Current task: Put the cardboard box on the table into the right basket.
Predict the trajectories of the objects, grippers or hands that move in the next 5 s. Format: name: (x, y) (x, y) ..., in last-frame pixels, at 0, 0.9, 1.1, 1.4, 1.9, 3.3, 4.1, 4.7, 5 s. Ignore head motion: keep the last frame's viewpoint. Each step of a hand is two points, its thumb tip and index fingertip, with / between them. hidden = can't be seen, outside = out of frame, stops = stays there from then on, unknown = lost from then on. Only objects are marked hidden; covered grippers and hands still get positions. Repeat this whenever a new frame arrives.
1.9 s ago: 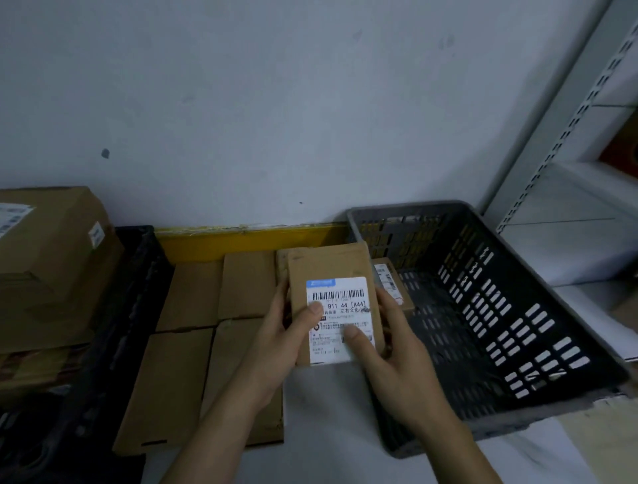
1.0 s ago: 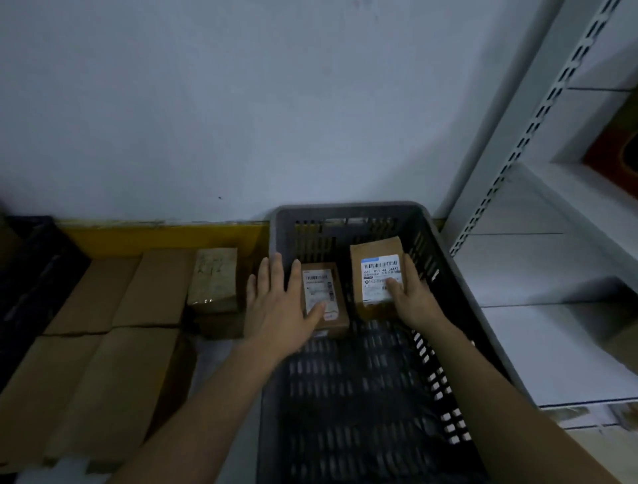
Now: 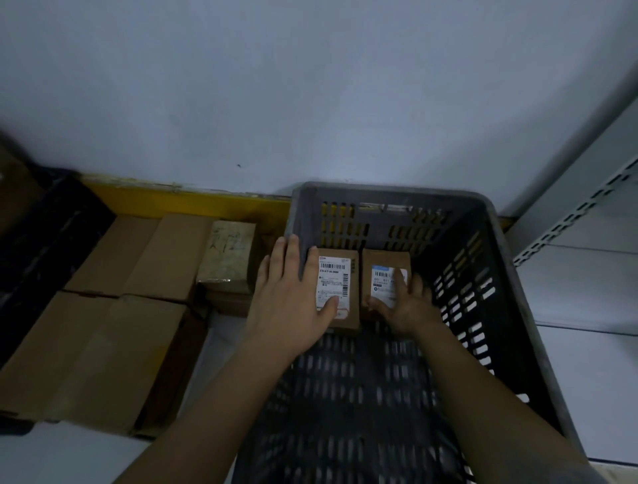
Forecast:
small tape-wrapped package with red stamp: (228, 255) (228, 255) (228, 255) (228, 255) (220, 251) (103, 313) (355, 334) (433, 296) (412, 319)
left hand: (338, 295)/(312, 245) (188, 306)/(169, 265) (171, 307)/(156, 265) (167, 301)/(154, 261) (163, 268)/(154, 241) (72, 279)/(126, 251) (284, 335)/(295, 276) (335, 318)/(312, 264) (334, 320)/(311, 269)
right hand: (370, 298)/(399, 269) (204, 276)/(239, 235) (201, 289)/(247, 254) (201, 283)/(248, 252) (195, 285)/(242, 257) (54, 396)/(183, 312) (315, 381)/(412, 331) (409, 330)/(452, 290) (405, 363)/(431, 313)

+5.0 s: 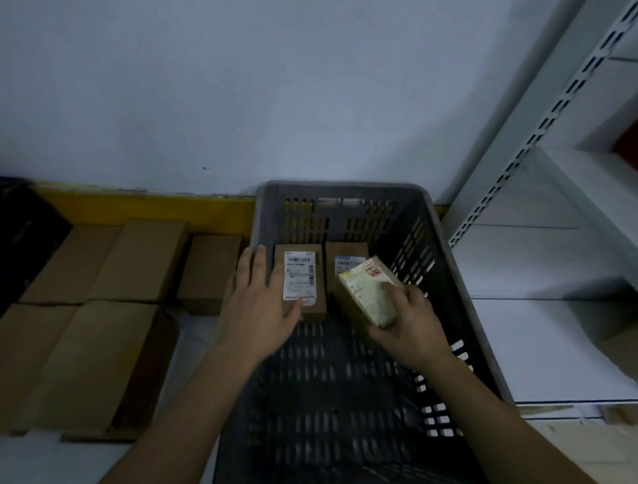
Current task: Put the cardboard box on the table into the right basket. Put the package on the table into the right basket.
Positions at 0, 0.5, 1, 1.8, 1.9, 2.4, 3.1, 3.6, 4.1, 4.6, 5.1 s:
small tape-wrapped package with red stamp: (370, 293) (387, 267) (355, 321) (351, 319) (351, 320) (358, 323) stops
cardboard box with yellow tape: (100, 367) (100, 367) (100, 367) (100, 367) (100, 367) (100, 367) (100, 367) (93, 362) (47, 339) (11, 329) outside
left hand: (302, 299)/(279, 257) (303, 299)/(281, 259) (302, 299)/(281, 263) (298, 302)/(278, 266) (299, 301)/(279, 264) (232, 292)/(206, 256) (133, 390)/(101, 342) (125, 397)/(101, 347) (8, 370)/(63, 335) (38, 336)/(26, 284) outside/(33, 303)
right hand: (367, 332)/(386, 288) (366, 294)/(396, 270) (369, 357)/(364, 304) (361, 347)/(358, 301) (357, 347)/(359, 299) (289, 280)/(311, 241) (146, 364)/(182, 328) (150, 361)/(190, 330) (67, 372)/(105, 335) (13, 386)/(95, 320) (76, 349)/(98, 308)

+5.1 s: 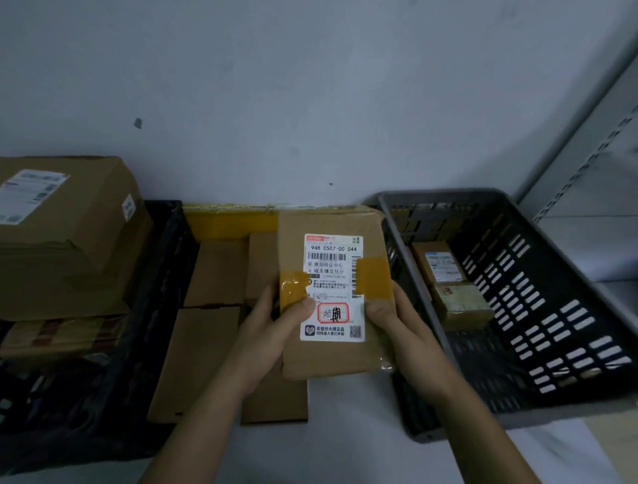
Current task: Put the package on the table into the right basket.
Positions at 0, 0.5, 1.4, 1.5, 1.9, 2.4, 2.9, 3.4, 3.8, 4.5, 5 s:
cardboard box with yellow tape: (334, 292) (531, 252) (487, 338) (482, 337) (470, 350) (465, 361) (473, 362) stops
flat cardboard box with white label: (276, 391) (276, 391) (276, 391) (276, 391) (276, 391) (276, 391) (276, 391) (276, 391) (276, 391) (279, 366) (291, 348)
left hand: (315, 306)/(306, 278) (429, 291)/(395, 249) (466, 314)/(423, 281) (465, 314)/(422, 282) (462, 317)/(422, 284) (457, 322)/(422, 286) (456, 314)/(416, 277) (351, 333)/(310, 301) (309, 395)/(274, 358) (318, 402)/(270, 371) (327, 387)/(281, 349)
right hand: (367, 303)/(366, 276) (561, 271)/(550, 247) (479, 334)/(467, 332) (475, 334)/(470, 338) (475, 355)/(478, 359) (467, 394)/(454, 317) (456, 344)/(457, 292) (394, 298)/(397, 253) (325, 359)/(341, 324) (324, 378)/(338, 349) (334, 364)/(344, 341)

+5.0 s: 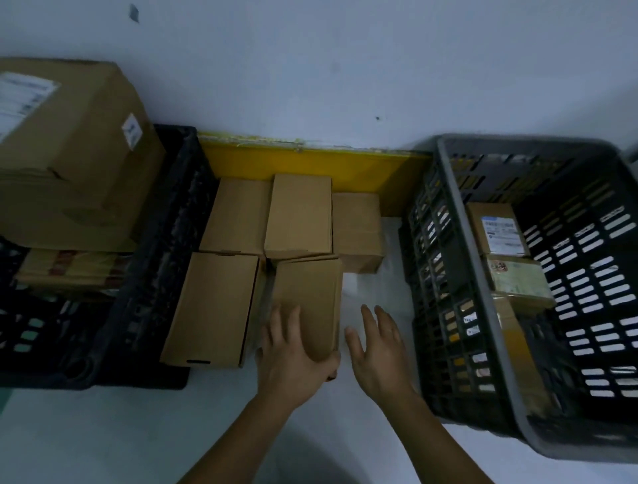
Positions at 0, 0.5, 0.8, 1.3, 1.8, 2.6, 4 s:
flat cardboard box with white label: (306, 309) (312, 278) (312, 275) (492, 270) (634, 330) (570, 343) (544, 355)
left hand: (341, 356)/(296, 306) (260, 310)/(288, 301) (276, 290)/(274, 262) (401, 273)/(382, 225) (544, 331)/(509, 265) (552, 323)/(493, 276) (543, 329)/(493, 291)
right hand: (351, 331)/(366, 306) (329, 326)/(349, 292) (339, 317)/(359, 282) (543, 305)/(610, 237) outside (585, 342)/(573, 308) (548, 393)/(537, 311)

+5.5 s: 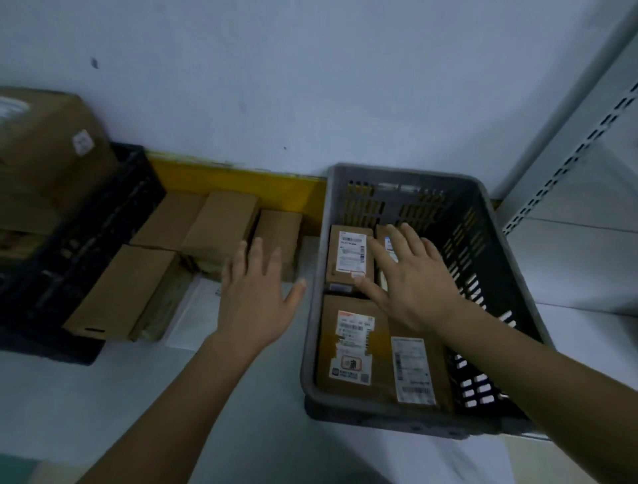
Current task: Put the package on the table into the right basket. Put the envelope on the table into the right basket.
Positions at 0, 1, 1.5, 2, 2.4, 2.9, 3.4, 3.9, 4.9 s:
white padded envelope: (197, 314) (197, 314) (212, 311) (180, 288) (171, 263) (178, 252) (383, 223) (374, 233) (352, 249)
left hand: (301, 279)/(275, 248) (176, 324)/(168, 288) (175, 329)/(169, 293) (183, 304)/(182, 286) (166, 276)/(177, 270) (172, 260)/(183, 252) (294, 255)/(298, 227) (349, 271)/(326, 229) (337, 274)/(322, 230)
right hand: (357, 275)/(372, 237) (213, 346)/(248, 314) (210, 348)/(245, 334) (213, 323)/(213, 328) (185, 310)/(196, 300) (208, 290)/(218, 252) (416, 269)/(433, 235) (390, 255)/(397, 233) (346, 269)/(368, 248)

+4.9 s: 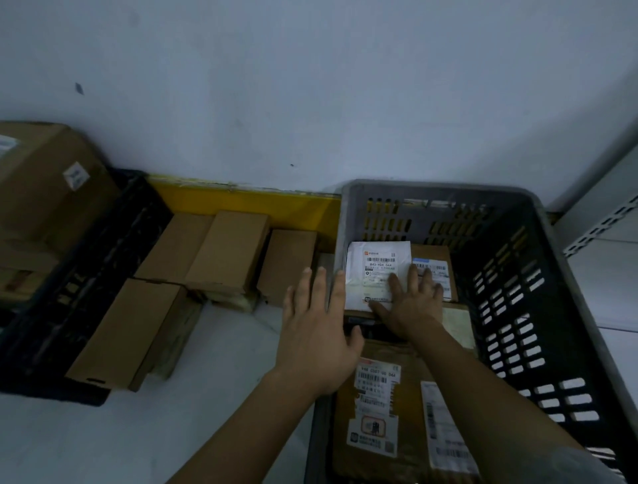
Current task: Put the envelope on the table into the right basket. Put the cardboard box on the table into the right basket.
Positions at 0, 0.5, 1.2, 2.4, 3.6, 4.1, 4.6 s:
white padded envelope: (378, 276) (366, 282) stops
flat cardboard box with handwriting: (128, 332) (128, 332) (128, 332) (105, 297) (274, 329) (476, 290) (391, 270)
left hand: (359, 325)/(339, 269) (345, 318)/(316, 262) (158, 345)/(135, 305) (83, 320)/(133, 297) (227, 318)/(247, 272) (356, 329)/(340, 275) (376, 329)/(354, 278)
right hand: (371, 300)/(397, 271) (382, 267)/(409, 243) (200, 322)/(242, 290) (156, 333)/(200, 305) (316, 385)/(334, 332) (512, 328)/(521, 296) (414, 284)/(416, 263)

